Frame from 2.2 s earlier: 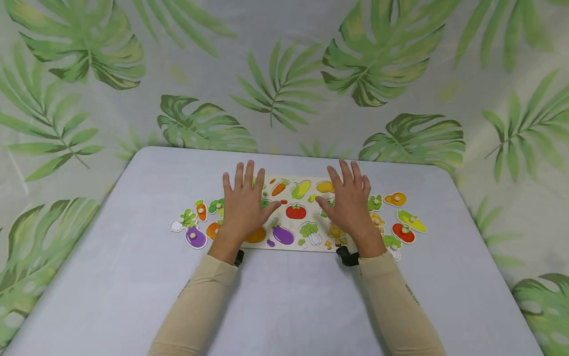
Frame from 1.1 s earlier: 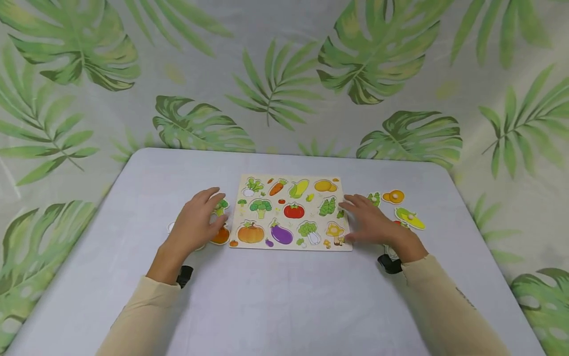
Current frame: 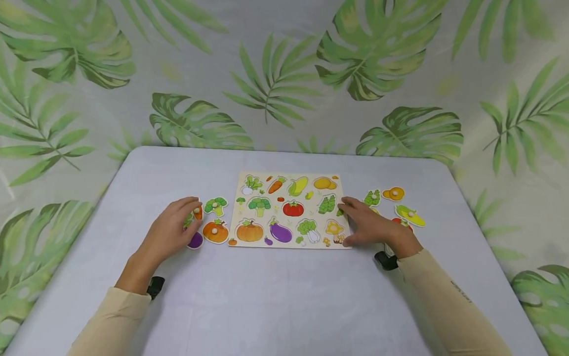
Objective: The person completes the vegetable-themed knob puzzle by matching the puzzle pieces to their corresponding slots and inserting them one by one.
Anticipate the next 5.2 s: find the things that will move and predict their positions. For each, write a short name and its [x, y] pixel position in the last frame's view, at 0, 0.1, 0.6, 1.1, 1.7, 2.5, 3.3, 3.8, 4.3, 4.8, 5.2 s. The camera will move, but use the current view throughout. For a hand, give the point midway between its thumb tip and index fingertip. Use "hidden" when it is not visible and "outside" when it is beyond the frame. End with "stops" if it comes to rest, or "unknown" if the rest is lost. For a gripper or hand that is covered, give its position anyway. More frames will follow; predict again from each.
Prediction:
green broccoli puzzle piece: [215, 207] [215, 207] [215, 207] [215, 207] [217, 206] [218, 204] [239, 201] [251, 202] [260, 205] stops
left hand: [207, 212] [206, 213] [207, 209] [217, 203] [221, 206] [223, 204] [242, 201] [254, 202] [261, 204] stops

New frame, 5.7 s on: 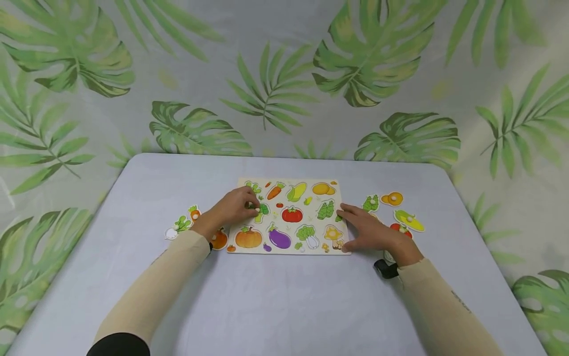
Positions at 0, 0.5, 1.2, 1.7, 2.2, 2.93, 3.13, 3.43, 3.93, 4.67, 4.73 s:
purple eggplant puzzle piece: [192, 244] [192, 244] [192, 244] [192, 244] [192, 244] [192, 244] [192, 244] [192, 244] [202, 234] [221, 229] [222, 228]
left hand: [264, 212] [263, 212] [251, 209] [215, 210] [192, 230] [195, 241] [197, 243] [197, 243] [204, 235] [223, 229] [224, 229]

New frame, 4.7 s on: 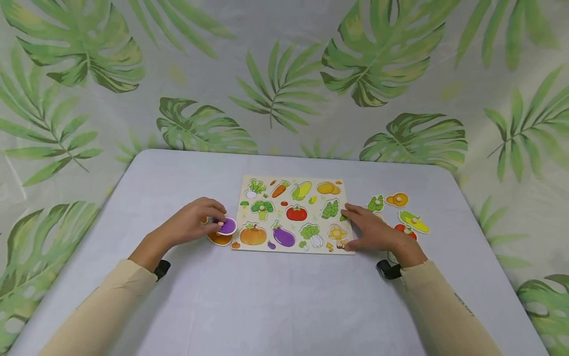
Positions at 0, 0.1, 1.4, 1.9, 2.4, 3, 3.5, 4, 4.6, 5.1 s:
purple eggplant puzzle piece: [226, 225] [227, 225] [271, 230] [283, 237] stops
left hand: [228, 226] [229, 226] [274, 228] [285, 234] [286, 234] [287, 236] [287, 236] [288, 236] [279, 236] [235, 230]

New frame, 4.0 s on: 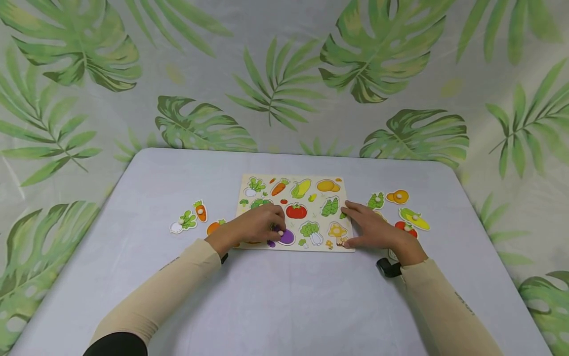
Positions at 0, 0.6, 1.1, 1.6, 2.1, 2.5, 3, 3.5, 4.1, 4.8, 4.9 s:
orange pumpkin puzzle piece: [215, 228] [215, 228] [215, 228] [215, 228] [217, 235] [217, 236] [218, 237] [219, 236] [219, 231] [224, 226] [228, 224]
left hand: [287, 234] [279, 234] [234, 229] [208, 225] [225, 230] [227, 231] [226, 231] [225, 232] [225, 226] [232, 219] [235, 219]

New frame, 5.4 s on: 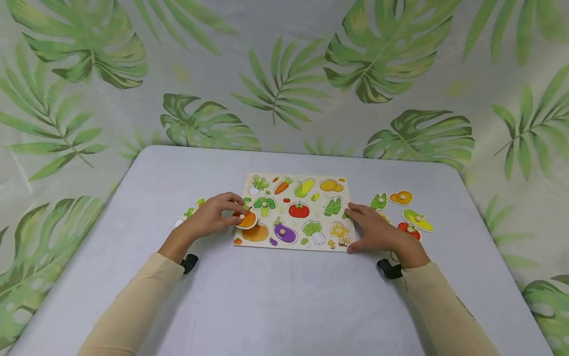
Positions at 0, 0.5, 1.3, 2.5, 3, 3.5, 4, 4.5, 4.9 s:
orange pumpkin puzzle piece: [245, 220] [251, 221] [253, 229] stops
left hand: [248, 217] [254, 219] [256, 225] [259, 231] [259, 232] [257, 230] [235, 225] [204, 211] [194, 215]

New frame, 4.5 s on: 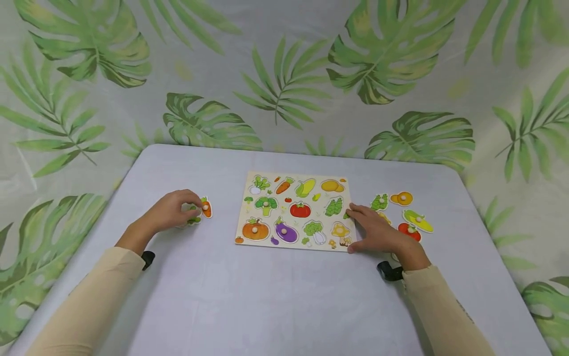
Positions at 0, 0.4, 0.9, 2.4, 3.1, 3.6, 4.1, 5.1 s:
white radish puzzle piece: [190, 218] [190, 218] [190, 218] [190, 219] [211, 208] [235, 195] [253, 188] [261, 185]
left hand: [206, 210] [196, 213] [194, 218] [194, 218] [215, 207] [239, 194] [254, 188] [264, 184]

